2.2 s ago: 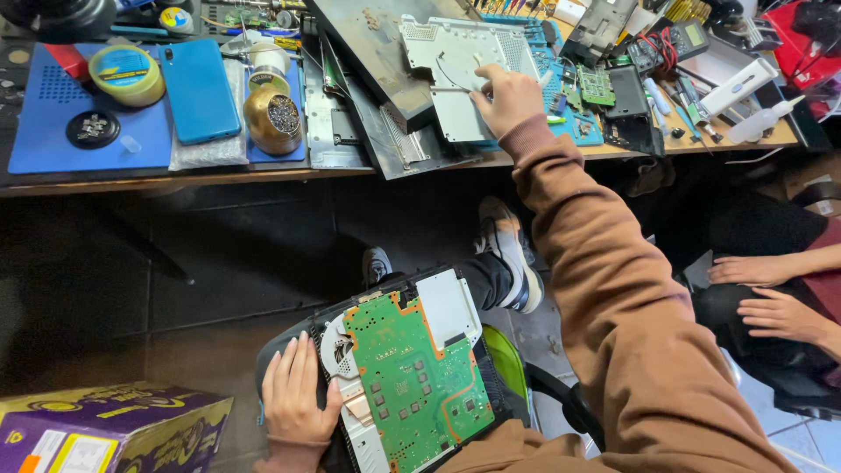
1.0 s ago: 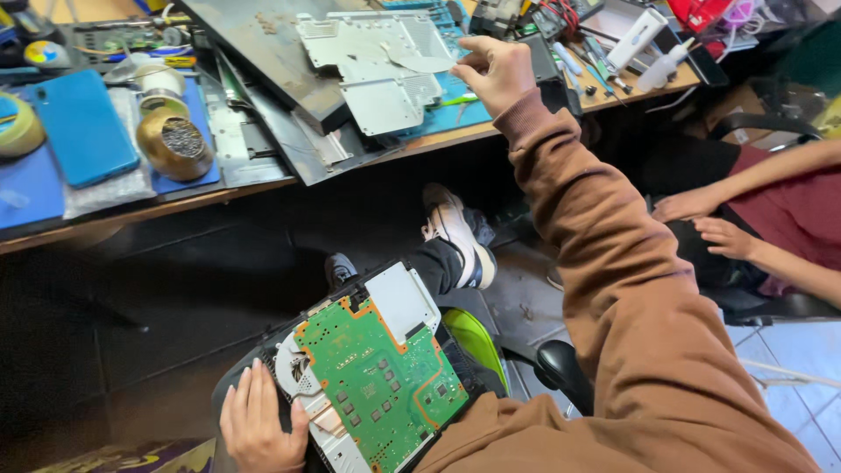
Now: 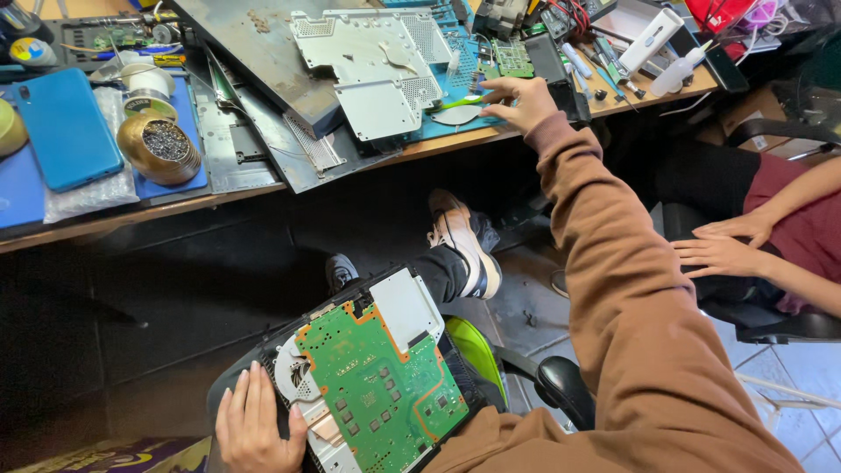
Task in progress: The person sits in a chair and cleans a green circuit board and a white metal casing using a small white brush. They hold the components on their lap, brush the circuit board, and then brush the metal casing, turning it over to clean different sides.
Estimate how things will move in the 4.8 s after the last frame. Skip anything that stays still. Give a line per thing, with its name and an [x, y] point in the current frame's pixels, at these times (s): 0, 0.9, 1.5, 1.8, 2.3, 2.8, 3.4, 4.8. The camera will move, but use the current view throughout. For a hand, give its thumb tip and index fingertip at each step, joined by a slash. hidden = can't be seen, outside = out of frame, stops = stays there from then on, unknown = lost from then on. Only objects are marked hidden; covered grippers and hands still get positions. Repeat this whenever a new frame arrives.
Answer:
small padded metal bracket: [397, 56] [397, 56] [397, 56] [397, 56] [389, 52] [412, 125] [239, 379] [357, 308]
left hand: [293, 406]/[264, 369] [289, 404]/[261, 367] [289, 408]/[262, 370] [288, 404]/[261, 367] [284, 408]/[256, 373] [280, 414]/[250, 377] [298, 378]/[207, 335] [372, 320]/[343, 266]
right hand: [481, 112]/[479, 86] [363, 48]/[348, 41] [502, 111]/[495, 98] [465, 78]/[467, 73] [400, 52]/[416, 71] [431, 107]/[445, 116] [272, 320]/[269, 321] [414, 369]/[435, 345]

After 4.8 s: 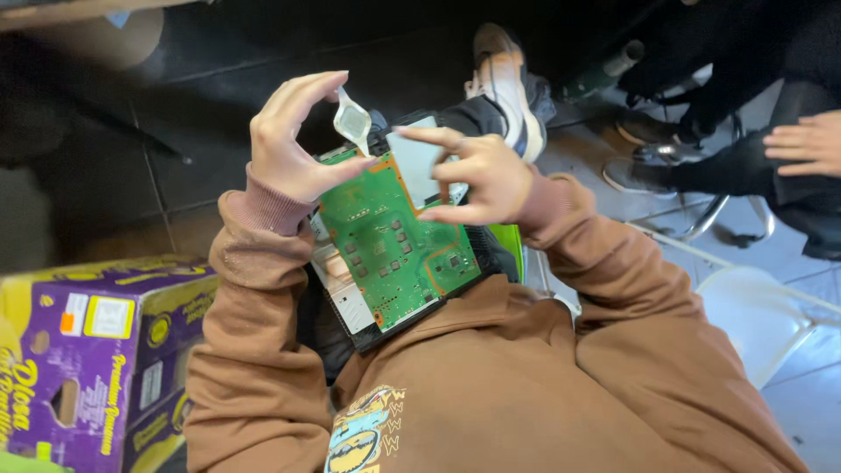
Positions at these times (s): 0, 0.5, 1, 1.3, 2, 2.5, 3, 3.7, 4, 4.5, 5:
small padded metal bracket: [352, 122] [388, 114] [410, 105] [414, 113] [374, 134] [392, 135] [386, 192] [535, 303] [592, 280] [647, 290] [637, 261]
small white cleaning brush: outside outside outside outside outside outside [625, 31] [632, 199] [693, 253] [661, 227] [689, 261]
left hand: [378, 152]/[345, 76] [408, 158]/[380, 70] [427, 146]/[403, 62] [424, 154]/[406, 72] [392, 168]/[361, 91] [409, 173]/[382, 92] [410, 229]/[374, 140] [535, 343]/[541, 250] [583, 315]/[593, 238] [628, 319]/[643, 247] [618, 287]/[639, 215]
right hand: [422, 215]/[449, 194] [402, 206]/[447, 191] [493, 129]/[492, 114] [480, 230]/[464, 205] outside outside outside [660, 202]/[647, 177] [738, 257]/[700, 221] [674, 210]/[640, 212] [690, 281]/[691, 228]

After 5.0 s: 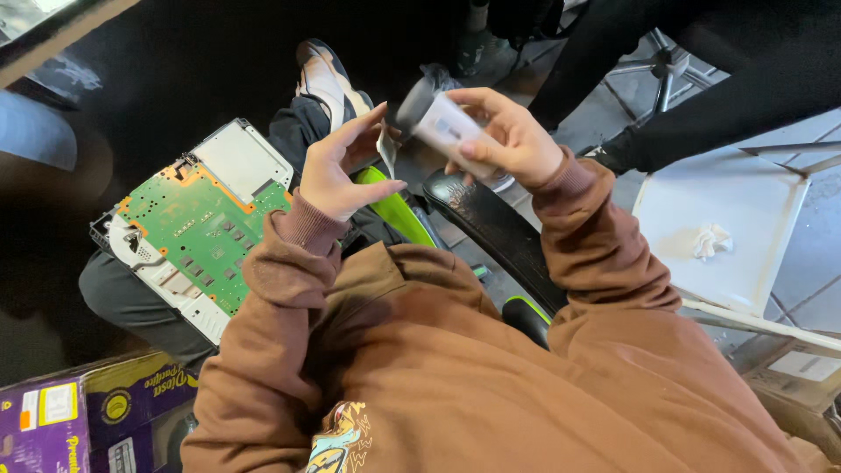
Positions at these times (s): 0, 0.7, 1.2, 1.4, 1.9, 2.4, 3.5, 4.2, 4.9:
small padded metal bracket: [388, 148] [397, 157] [396, 163] [410, 163] [416, 168] [407, 167] [425, 170] [412, 155] [397, 140]
small white cleaning brush: [449, 129] [445, 184] [517, 118] [482, 147] [481, 130] [479, 147] [474, 139] [483, 151] [491, 128]
left hand: [406, 187]/[383, 107] [408, 204]/[402, 130] [398, 212]/[400, 128] [415, 213]/[417, 131] [420, 211]/[422, 126] [424, 211]/[426, 130] [429, 192]/[424, 125] [442, 195]/[440, 122] [414, 183]/[392, 104]
right hand: [461, 149]/[447, 98] [445, 190]/[429, 165] [510, 121]/[537, 83] [477, 150]/[489, 110] [474, 137]/[502, 98] [479, 161]/[498, 113] [467, 152]/[495, 116] [475, 175]/[487, 146] [486, 149]/[517, 111]

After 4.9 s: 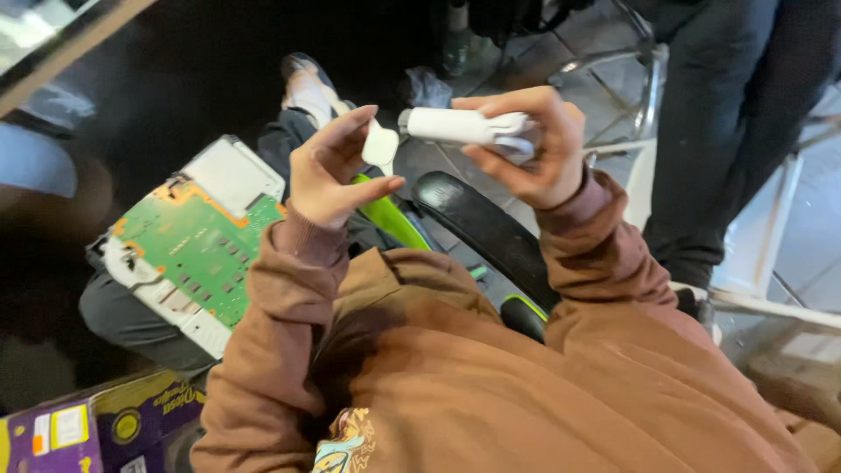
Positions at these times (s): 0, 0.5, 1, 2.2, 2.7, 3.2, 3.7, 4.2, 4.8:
small padded metal bracket: [380, 146] [384, 148] [390, 157] [284, 330] [197, 294] [218, 285] [233, 276] stops
small white cleaning brush: [467, 129] [448, 127] [457, 140] [390, 89] [337, 160] [351, 150] [352, 150] [356, 147] [356, 144]
left hand: [398, 188]/[372, 112] [397, 185]/[382, 108] [403, 196]/[395, 113] [202, 416]/[248, 274] [185, 287]/[135, 283] [222, 274]/[164, 275] [240, 271]/[183, 262] stops
right hand: [463, 150]/[489, 111] [452, 142]/[479, 100] [459, 158]/[488, 111] [398, 105]/[390, 103] [340, 180]/[343, 164] [358, 181]/[361, 155] [360, 182]/[360, 152] stops

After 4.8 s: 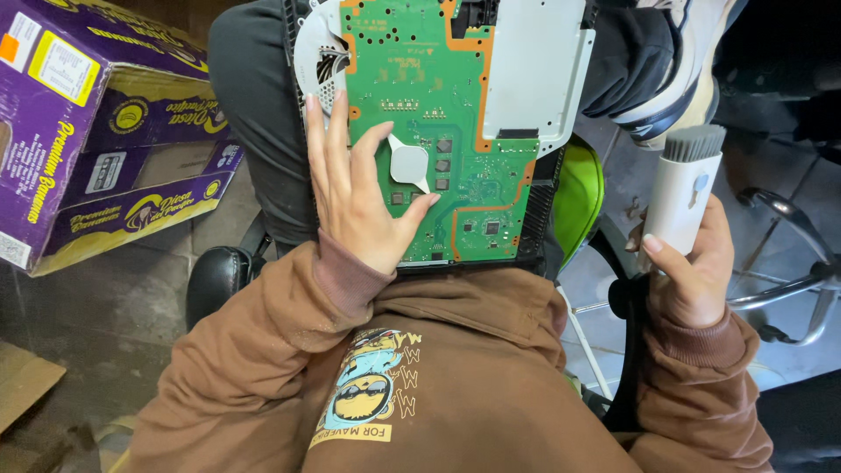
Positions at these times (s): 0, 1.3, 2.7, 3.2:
small padded metal bracket: [409, 164] [408, 163] [428, 142] [428, 142]
small white cleaning brush: [683, 197] [685, 194] [782, 129] [718, 138]
left hand: [438, 187]/[390, 130] [434, 183]/[368, 122] [268, 109]/[213, 63] [250, 81]/[216, 46]
right hand: [646, 239]/[674, 195] [647, 235]/[677, 191] outside/[748, 90] [792, 122]/[685, 135]

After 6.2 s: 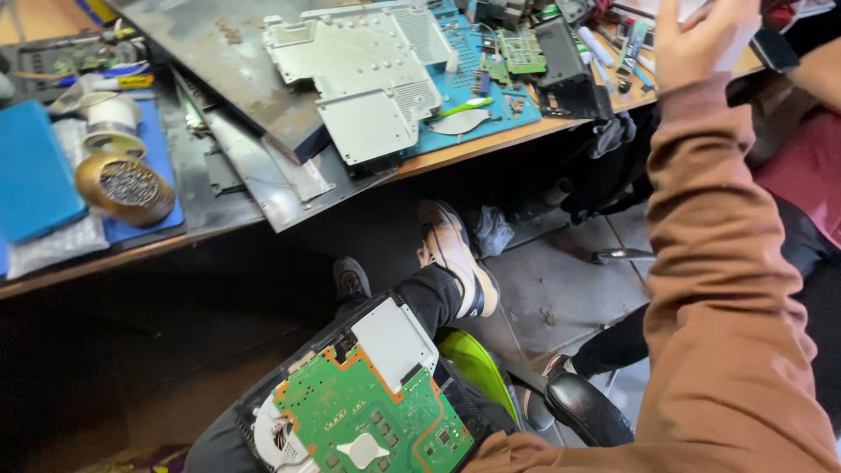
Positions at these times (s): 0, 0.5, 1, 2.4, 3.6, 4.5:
small white cleaning brush: [690, 8] [702, 51] [702, 51] [702, 51] [702, 51] [707, 30]
white perforated metal casing: [361, 76] [373, 65] [378, 58] [627, 262] [494, 261] [495, 274]
right hand: outside/[683, 7] [415, 112]/[419, 120] [420, 89]/[424, 98] [670, 337]/[651, 331] [591, 215]/[575, 224] [699, 37]/[746, 8]

